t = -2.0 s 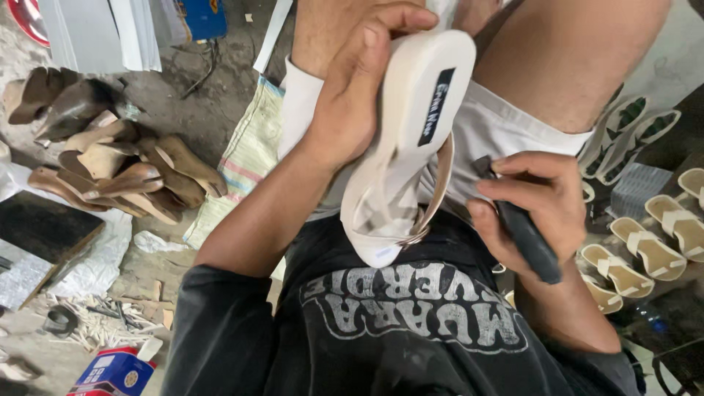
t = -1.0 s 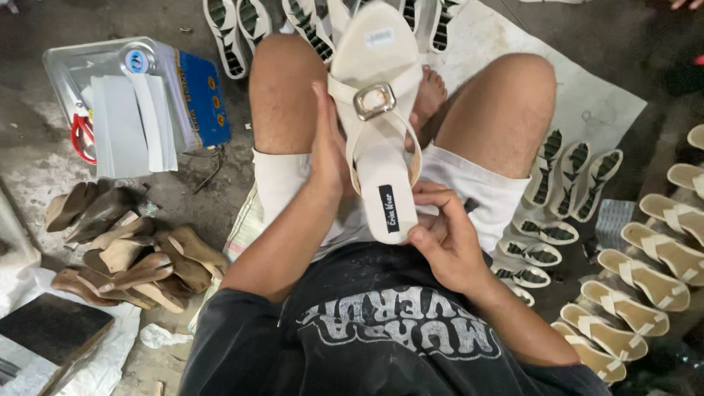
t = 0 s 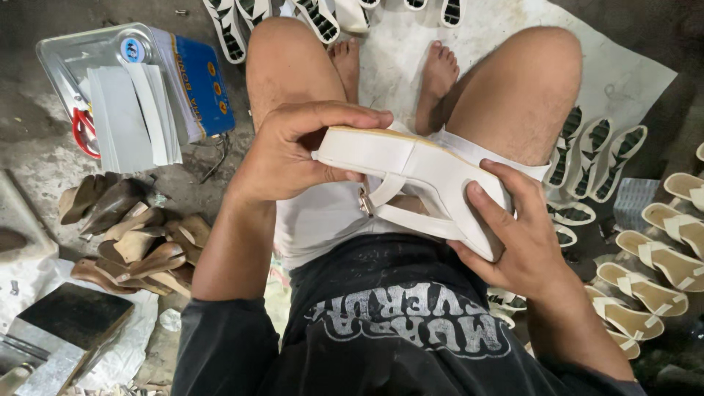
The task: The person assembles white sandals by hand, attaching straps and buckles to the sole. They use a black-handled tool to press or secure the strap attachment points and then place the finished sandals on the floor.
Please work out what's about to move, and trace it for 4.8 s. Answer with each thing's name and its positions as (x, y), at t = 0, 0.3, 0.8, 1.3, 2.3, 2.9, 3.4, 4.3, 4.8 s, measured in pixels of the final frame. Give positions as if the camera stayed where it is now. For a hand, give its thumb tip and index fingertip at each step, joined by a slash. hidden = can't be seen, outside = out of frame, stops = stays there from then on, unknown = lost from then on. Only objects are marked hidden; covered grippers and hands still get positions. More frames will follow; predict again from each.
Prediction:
white wedge sandal with buckle: (418, 187) (412, 197) (418, 139) (418, 139) outside (505, 321) (495, 307) outside hidden
black-handled hammer: (474, 252) (474, 252) (474, 252) (474, 252) (474, 252) (474, 252) (474, 252) (476, 219) (466, 235)
left hand: (359, 180)/(373, 122) (358, 190)/(368, 132) (365, 109)/(372, 70) (393, 124)/(394, 104) (605, 122)/(599, 65) (535, 74)/(541, 48) (511, 47)/(518, 20) (468, 229)/(475, 195) (431, 193)/(441, 164)
right hand: (455, 243)/(470, 185) (456, 249)/(467, 192) (453, 228)/(453, 170) (648, 245)/(627, 124) (526, 277)/(564, 215) (488, 319)/(480, 304) (491, 311)/(480, 294) (526, 195)/(518, 192) (563, 178)/(614, 127)

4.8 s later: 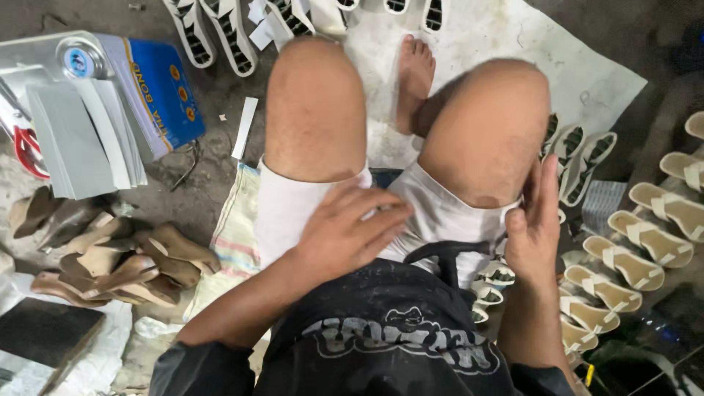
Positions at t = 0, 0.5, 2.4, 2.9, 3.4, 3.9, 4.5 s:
white hollow wedge sole: hidden hidden hidden hidden outside (458, 159) (476, 178)
narrow white strip: (245, 128) (245, 128) (245, 128) (245, 128) (245, 128) (245, 128) (240, 107)
left hand: (397, 230)/(405, 204) (326, 137)/(271, 72) outside outside outside (374, 190)/(369, 131) (230, 115)/(220, 103)
right hand: (514, 209)/(554, 159) (423, 57)/(444, 41) unknown

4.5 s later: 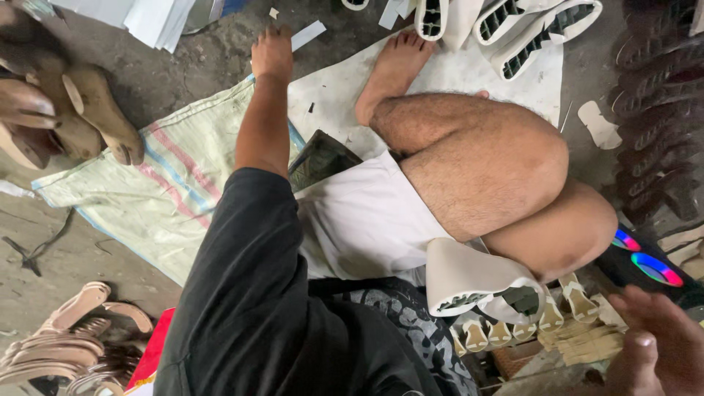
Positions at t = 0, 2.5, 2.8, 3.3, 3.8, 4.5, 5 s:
white hollow wedge sole: (484, 284) (438, 239) (452, 226) (444, 222) (416, 208) (431, 224) (422, 223)
white stiffener strip: hidden hidden (496, 262) (497, 278) (483, 266) (502, 287) (491, 295)
narrow white strip: (299, 38) (327, 42) (327, 42) (327, 42) hidden hidden hidden
left hand: (285, 39)/(285, 19) (444, 252)/(458, 194) (457, 245)/(472, 189) (457, 241)/(463, 200) (460, 237)/(468, 195) (498, 285)/(503, 248) (504, 301)/(515, 259)
right hand: (641, 333)/(649, 314) outside (533, 300)/(565, 299) (512, 301)/(545, 303) (511, 294)/(530, 299) (511, 296)/(530, 303) (515, 309)/(543, 318)

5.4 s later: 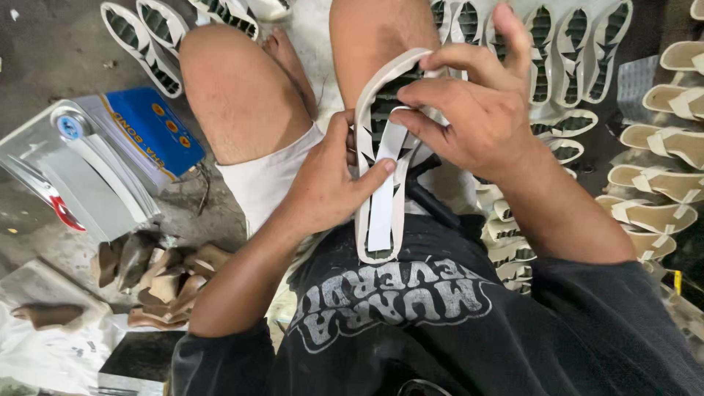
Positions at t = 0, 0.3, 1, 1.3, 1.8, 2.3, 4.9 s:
white hollow wedge sole: (387, 154) (372, 162) (369, 158) (370, 159) (371, 164) (380, 168) hidden
white stiffener strip: (385, 181) (370, 187) (366, 186) (367, 185) (367, 190) (374, 187) hidden
left hand: (389, 164)/(362, 117) (385, 163)/(352, 109) (386, 171)/(356, 109) (381, 150)/(360, 115) (378, 140)/(360, 121) (381, 143)/(365, 120) outside
right hand: (396, 113)/(414, 92) (369, 127)/(374, 100) (366, 123)/(360, 97) (367, 125)/(359, 103) (378, 125)/(373, 100) (380, 118)/(383, 59) outside

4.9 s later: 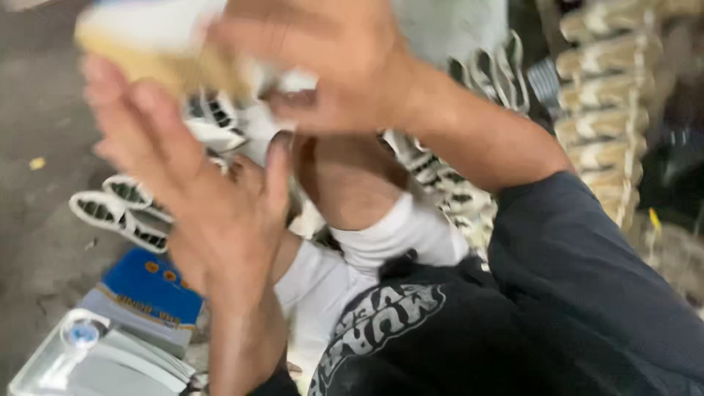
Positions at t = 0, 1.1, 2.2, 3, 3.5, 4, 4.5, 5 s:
white hollow wedge sole: hidden (208, 245) (208, 245) (196, 199) (188, 192) (221, 212) (234, 223) (247, 234)
white stiffener strip: hidden (208, 249) (208, 249) (189, 203) (182, 194) (216, 216) (230, 226) (243, 235)
white strapped sandal upper with tan underside: (160, 44) hidden hidden hidden hidden hidden (226, 234) (319, 277)
white strapped sandal upper with tan underside: hidden (506, 205) (197, 236) hidden hidden hidden hidden hidden
left hand: (274, 146)/(150, 110) (454, 218)/(524, 208) (182, 303)/(84, 180) (144, 281)/(164, 212) (139, 279)/(150, 206) (152, 311)/(162, 228) (184, 274)/(169, 229) (306, 292)/(296, 258)
right hand: (260, 99)/(211, 79) (497, 204)/(498, 206) (318, 182)/(293, 179) unknown

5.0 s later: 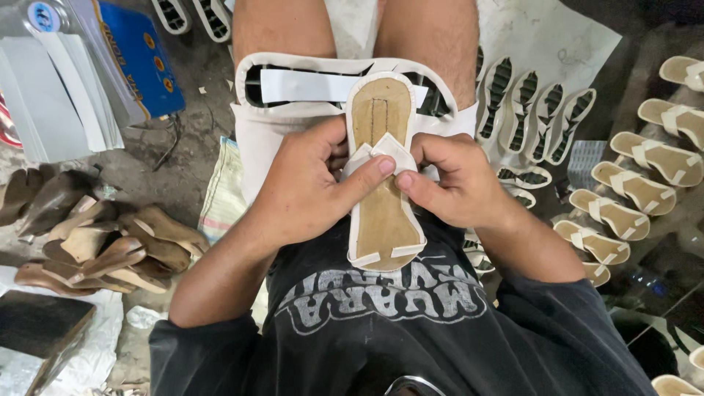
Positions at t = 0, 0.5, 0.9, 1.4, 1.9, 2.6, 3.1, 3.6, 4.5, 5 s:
white hollow wedge sole: (336, 86) (336, 86) (336, 86) (316, 142) (289, 137) (302, 137) (317, 143) (322, 148) (371, 68) (374, 145)
white stiffener strip: (330, 87) (330, 87) (330, 87) (321, 135) hidden hidden hidden hidden hidden hidden
white strapped sandal upper with tan underside: (383, 171) (415, 214) (468, 232) (403, 194) (356, 176) (343, 175) (342, 177) (345, 176) (416, 86) (411, 165)
left hand: (385, 164)/(388, 135) (382, 219)/(403, 195) (327, 134)/(281, 76) (300, 111)/(288, 62) (203, 191)/(307, 93) (306, 164)/(308, 103) (295, 149)/(311, 108) (311, 132)/(304, 110) (329, 181)/(299, 107) (364, 174)/(345, 108)
right hand: (401, 175)/(411, 178) (430, 189)/(405, 176) (458, 206)/(440, 196) (422, 174)/(414, 146) (379, 158)/(373, 132) (378, 155)/(368, 130) (375, 163)/(362, 135) (368, 159)/(368, 112) (541, 24)/(542, 13) (415, 89)/(406, 82)

